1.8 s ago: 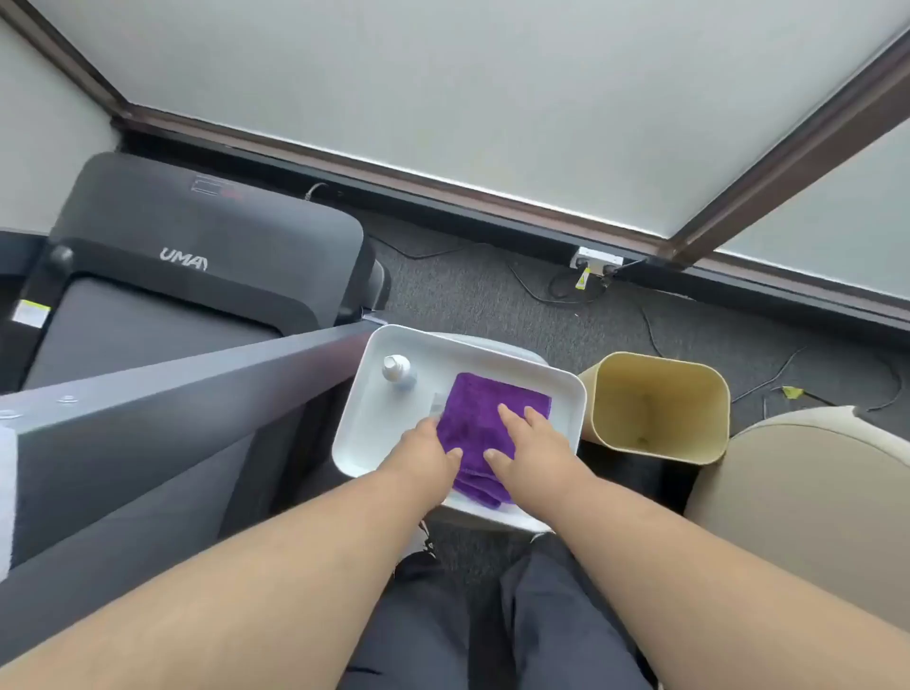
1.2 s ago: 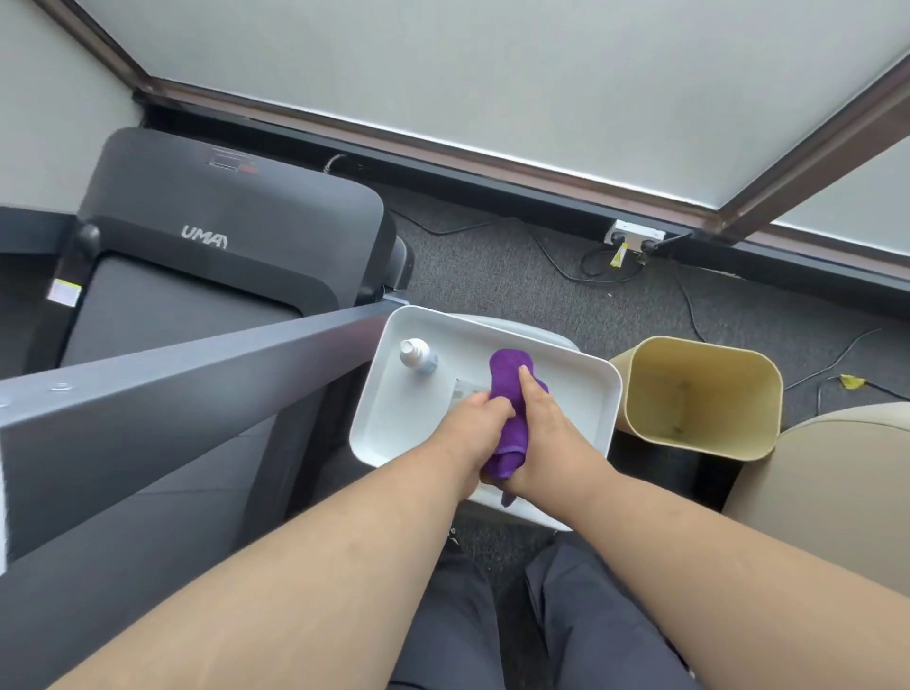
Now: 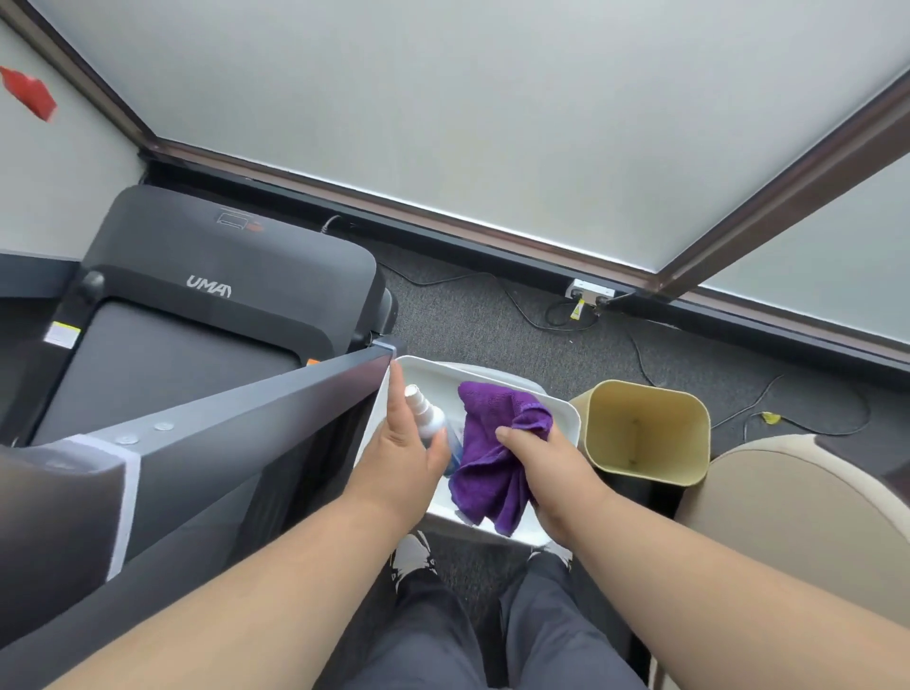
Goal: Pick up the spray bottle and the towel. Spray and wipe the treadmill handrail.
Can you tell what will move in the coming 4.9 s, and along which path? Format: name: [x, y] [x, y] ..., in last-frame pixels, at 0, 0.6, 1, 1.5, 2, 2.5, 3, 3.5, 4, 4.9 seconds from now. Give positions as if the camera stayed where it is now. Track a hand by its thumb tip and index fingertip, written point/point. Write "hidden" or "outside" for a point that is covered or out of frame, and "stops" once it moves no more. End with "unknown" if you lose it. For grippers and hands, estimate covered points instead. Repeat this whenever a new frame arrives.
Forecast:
purple towel: [495, 452] [588, 585] outside hidden hidden hidden hidden hidden hidden hidden
small white spray bottle: [431, 424] [468, 506] hidden hidden hidden hidden hidden hidden hidden hidden
left hand: [441, 430]/[389, 362] [546, 485]/[435, 399] unknown
right hand: [496, 438]/[492, 416] [545, 507]/[462, 493] unknown

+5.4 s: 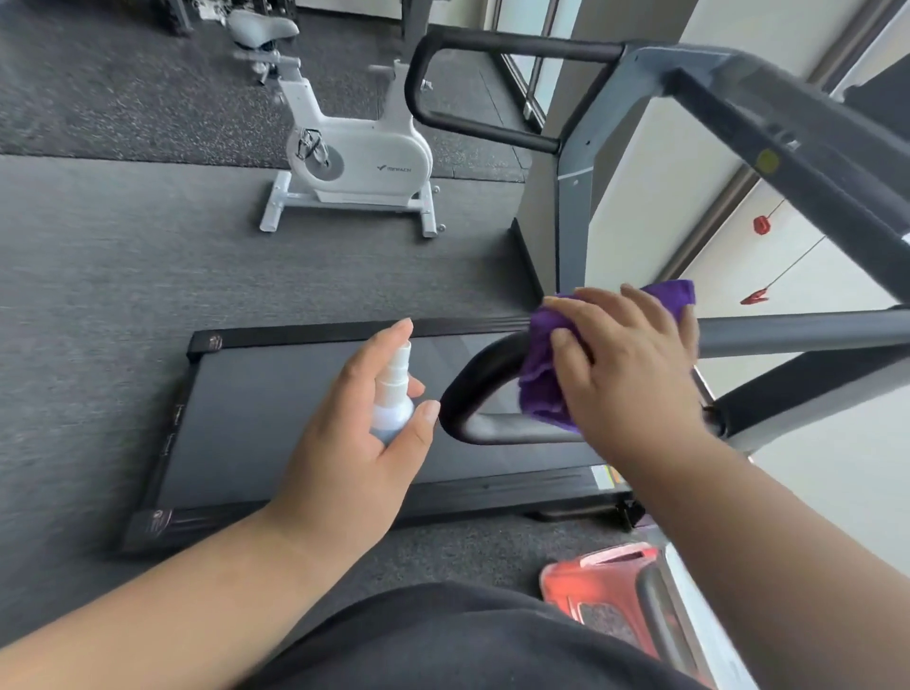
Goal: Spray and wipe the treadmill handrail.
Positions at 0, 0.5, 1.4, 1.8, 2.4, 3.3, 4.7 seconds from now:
purple towel: [590, 349] [536, 326] [769, 326] [843, 320] [865, 326] [554, 329] [559, 317]
small white spray bottle: [391, 404] [449, 393] [662, 398] [813, 390] [850, 402] [548, 445] [512, 458]
left hand: [430, 406]/[416, 337] [493, 401]/[480, 326] [688, 407]/[723, 338] [801, 413]/[907, 348] [841, 414]/outside [580, 443]/[574, 363] [554, 463]/[550, 365]
right hand: [558, 326]/[549, 306] [487, 392]/[464, 359] [729, 339]/[732, 297] [779, 332]/[770, 293] [818, 339]/[816, 301] [496, 380]/[483, 324] [482, 383]/[468, 349]

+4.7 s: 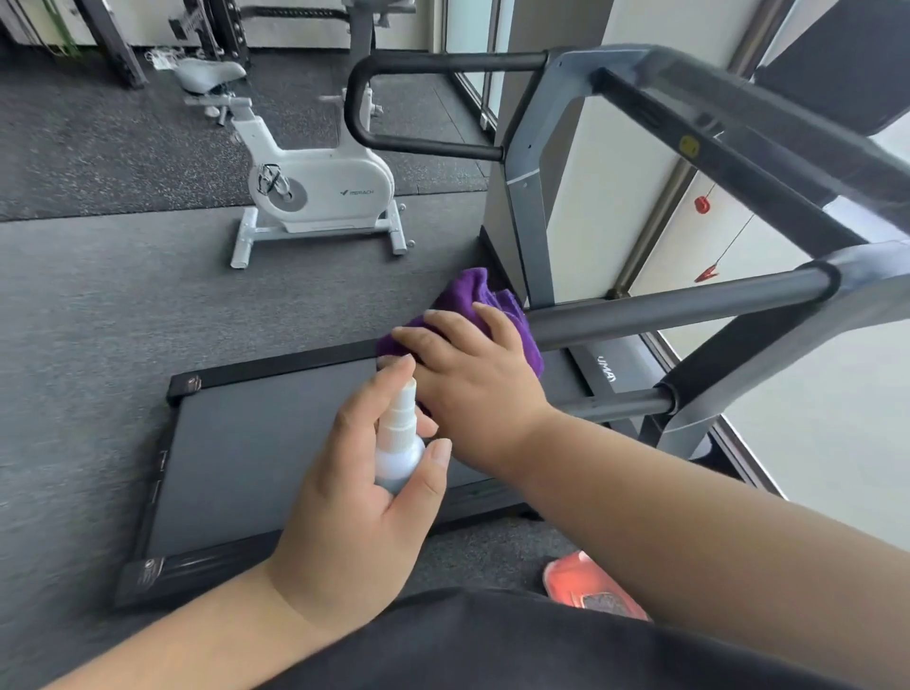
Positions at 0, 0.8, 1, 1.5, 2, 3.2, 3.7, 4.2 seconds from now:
purple towel: [472, 316] [635, 301] [702, 290] [772, 293] [735, 424] [763, 390] [675, 410] [605, 427]
small white spray bottle: [398, 450] [680, 404] [736, 389] [760, 372] [782, 319] [685, 302] [573, 322] [455, 351]
left hand: [445, 450]/[419, 360] [707, 423]/[716, 338] [754, 410]/[780, 334] [770, 383]/[797, 314] [791, 323]/[825, 263] [684, 306]/[692, 261] [575, 333]/[577, 282] [464, 356]/[457, 304]
right hand: [405, 386]/[393, 356] [622, 354]/[629, 282] [683, 338]/[698, 271] [744, 340]/[762, 294] [718, 414]/[709, 378] [761, 396]/[735, 350] [675, 422]/[636, 375] [599, 440]/[573, 388]

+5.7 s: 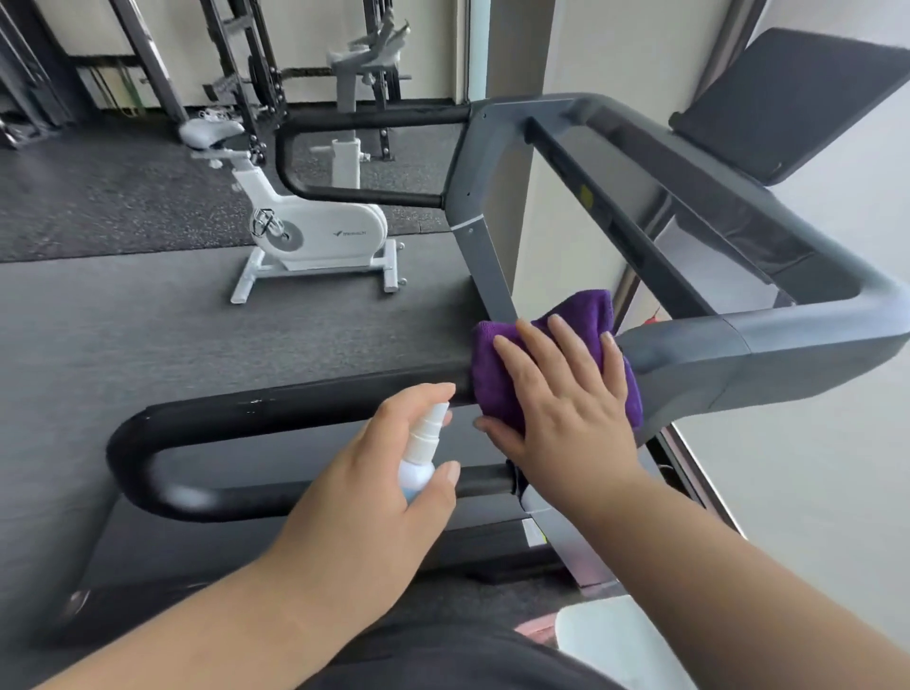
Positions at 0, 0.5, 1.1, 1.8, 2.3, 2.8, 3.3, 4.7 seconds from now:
purple towel: [552, 359] [548, 353] [507, 363] [391, 376] [400, 391] [284, 413] [169, 401] [125, 417]
small white spray bottle: [417, 464] [447, 466] [477, 490] [359, 499] [273, 517] [160, 513] outside outside
left hand: [457, 474]/[457, 394] [484, 478]/[488, 397] [515, 496]/[520, 419] [405, 501]/[390, 422] [326, 521]/[307, 436] [211, 507]/[193, 425] [32, 519]/outside outside
right hand: [487, 413]/[511, 341] [538, 417]/[530, 328] [513, 412]/[502, 338] [366, 418]/[357, 372] [347, 435]/[372, 366] [220, 409]/[296, 373] [96, 460]/[110, 424] [59, 457]/[119, 442]

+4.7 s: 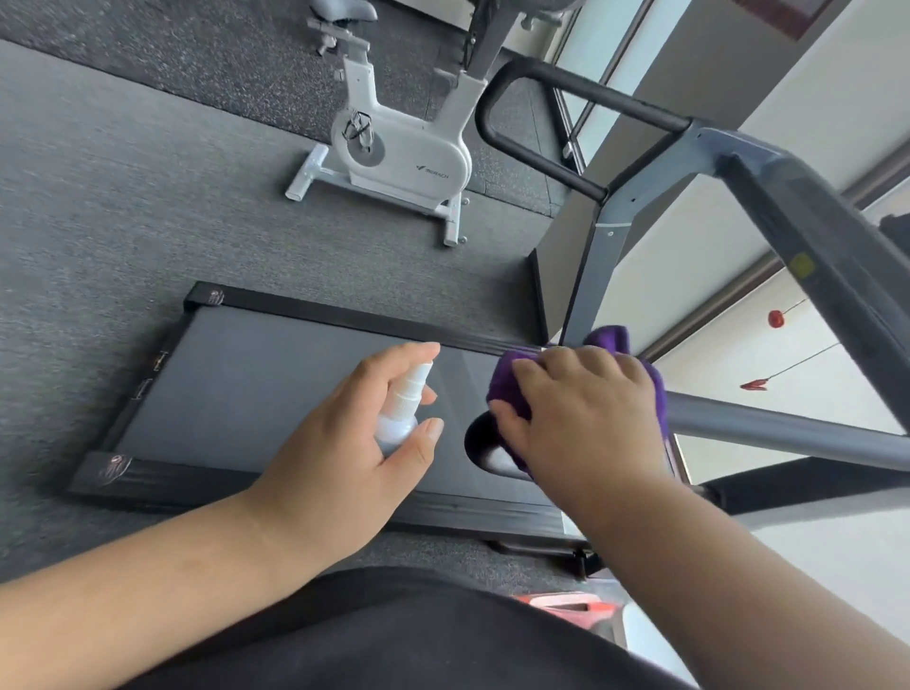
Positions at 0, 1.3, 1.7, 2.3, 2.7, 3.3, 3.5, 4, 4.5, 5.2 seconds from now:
purple towel: [580, 381] [552, 392] [562, 406] [740, 420] [856, 443] [761, 413] [822, 426] [876, 436] [864, 440] [824, 430]
small white spray bottle: [398, 418] [449, 438] [547, 455] [792, 508] [867, 553] outside outside outside outside [879, 559]
left hand: [440, 431]/[443, 352] [491, 453]/[499, 366] [583, 472]/[605, 393] [807, 530]/[845, 462] [876, 565]/[907, 494] outside outside outside outside [867, 558]/outside
right hand: [498, 397]/[532, 395] [482, 446]/[470, 411] [560, 443]/[558, 350] [724, 463]/[744, 376] [829, 482]/[851, 402] [721, 443]/[717, 378] [794, 464]/[780, 392] [834, 470]/[867, 413] [836, 472]/[857, 408] [783, 458]/[786, 389]

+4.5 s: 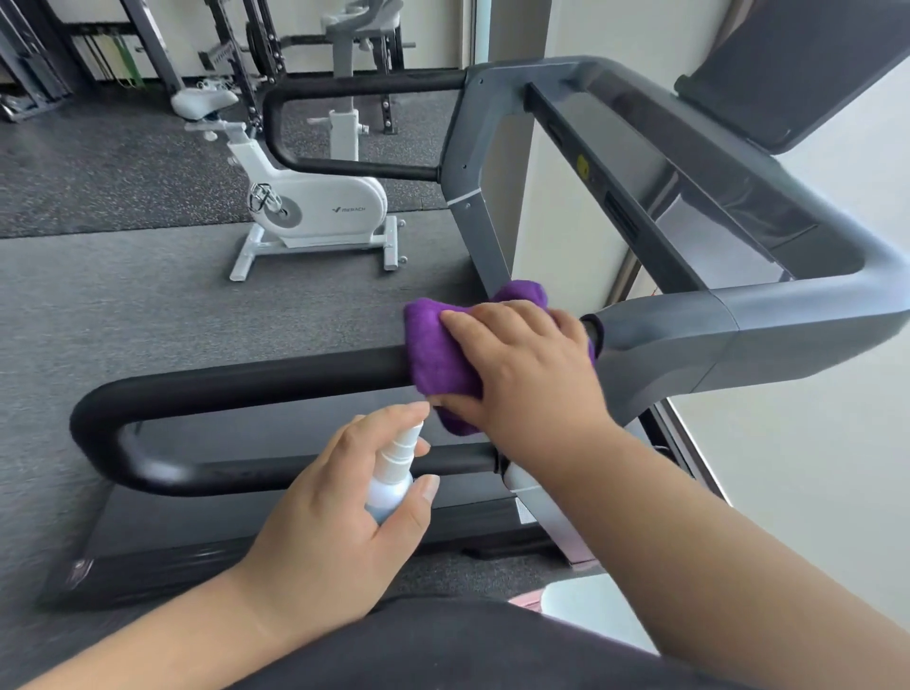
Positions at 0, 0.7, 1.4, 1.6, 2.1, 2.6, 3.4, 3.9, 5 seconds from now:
purple towel: [469, 349] [392, 355] [158, 386] [145, 399] [110, 464] [212, 566] [422, 445] [361, 459] [335, 467]
small white spray bottle: [390, 484] [275, 495] outside outside outside outside [205, 493] [245, 496] [124, 539]
left hand: [433, 487]/[432, 401] [325, 494]/[312, 415] [11, 553]/outside outside outside [12, 582]/[20, 505] [245, 512]/[248, 442] [293, 496]/[284, 436] [172, 530]/[166, 459]
right hand: [438, 396]/[456, 315] [331, 401]/[340, 325] [109, 465]/[58, 388] [78, 480]/[68, 443] [55, 566]/[39, 559] [227, 527]/[242, 506] [383, 473]/[406, 429] [342, 481]/[355, 438] [332, 522]/[328, 443]

